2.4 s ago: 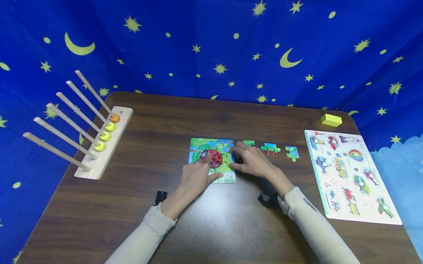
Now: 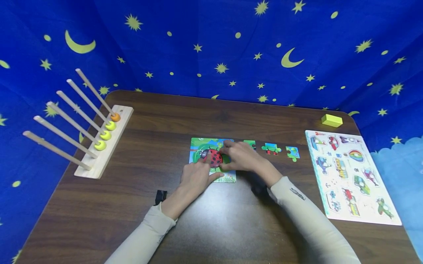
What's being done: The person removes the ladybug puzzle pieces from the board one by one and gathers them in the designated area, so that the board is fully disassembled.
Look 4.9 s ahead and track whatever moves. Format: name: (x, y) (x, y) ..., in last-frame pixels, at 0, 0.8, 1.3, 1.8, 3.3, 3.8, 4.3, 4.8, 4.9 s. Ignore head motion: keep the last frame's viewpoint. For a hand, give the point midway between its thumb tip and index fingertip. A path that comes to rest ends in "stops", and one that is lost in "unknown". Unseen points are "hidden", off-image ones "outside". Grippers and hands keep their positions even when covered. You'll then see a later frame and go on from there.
green and red jigsaw piece with ladybug rear: (224, 159) (224, 157) (256, 162) (289, 170) (296, 171) stops
left hand: (215, 163) (215, 163) (215, 164) (216, 164) (200, 162) stops
right hand: (218, 161) (220, 159) (251, 163) (283, 169) (242, 166) (211, 161) stops

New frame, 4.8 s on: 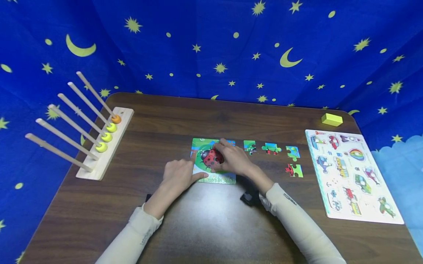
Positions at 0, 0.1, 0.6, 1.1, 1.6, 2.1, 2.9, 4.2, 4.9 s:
red black-spotted jigsaw piece: (213, 158) (213, 159) (213, 159) (213, 158) (227, 162) (253, 163) (270, 165) stops
right hand: (210, 160) (209, 159) (208, 161) (209, 161) (223, 163) (249, 164) (267, 165) (255, 164) (205, 164)

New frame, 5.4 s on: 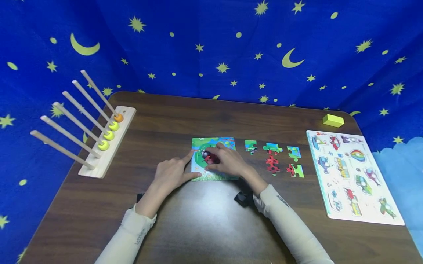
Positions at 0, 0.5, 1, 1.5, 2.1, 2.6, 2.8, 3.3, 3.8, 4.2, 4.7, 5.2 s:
green jigsaw piece with ladybug head: (202, 157) (202, 156) (202, 157) (202, 156) (205, 157) (230, 161) (241, 162) (250, 164) stops
left hand: (196, 162) (196, 162) (196, 162) (196, 162) (196, 162) (196, 162) (196, 162) (197, 162) (196, 162) (196, 162) (214, 169) (217, 170)
right hand: (203, 161) (202, 161) (202, 160) (203, 159) (206, 158) (231, 161) (240, 162) (251, 164) (250, 163) (235, 168) (227, 169) (225, 169)

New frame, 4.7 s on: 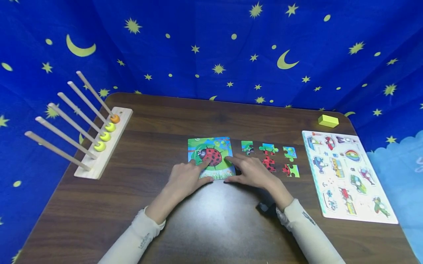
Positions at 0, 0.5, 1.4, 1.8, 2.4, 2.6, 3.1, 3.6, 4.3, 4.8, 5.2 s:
light green corner jigsaw piece: (228, 172) (228, 172) (228, 172) (227, 171) (233, 174) (243, 177) (274, 186) (295, 191) stops
left hand: (210, 170) (214, 170) (213, 171) (213, 171) (213, 171) (214, 171) (214, 171) (214, 171) (213, 171) (197, 169) (197, 172)
right hand: (223, 169) (221, 169) (222, 168) (224, 170) (230, 174) (239, 177) (270, 186) (288, 190) (290, 190) (257, 183) (218, 174)

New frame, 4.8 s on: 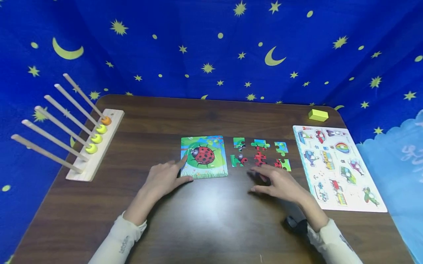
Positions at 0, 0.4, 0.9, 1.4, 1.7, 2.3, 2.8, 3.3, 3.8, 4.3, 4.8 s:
green edge jigsaw piece with grass and ladybug legs: (204, 172) (204, 172) (204, 172) (204, 172) (203, 173) (203, 172) (208, 172) (240, 179) (260, 183) (262, 182) (263, 181)
right hand: (249, 179) (210, 171) (205, 171) (206, 170) (206, 170) (206, 169) (212, 172) (240, 179) (260, 183) (261, 180) (233, 185)

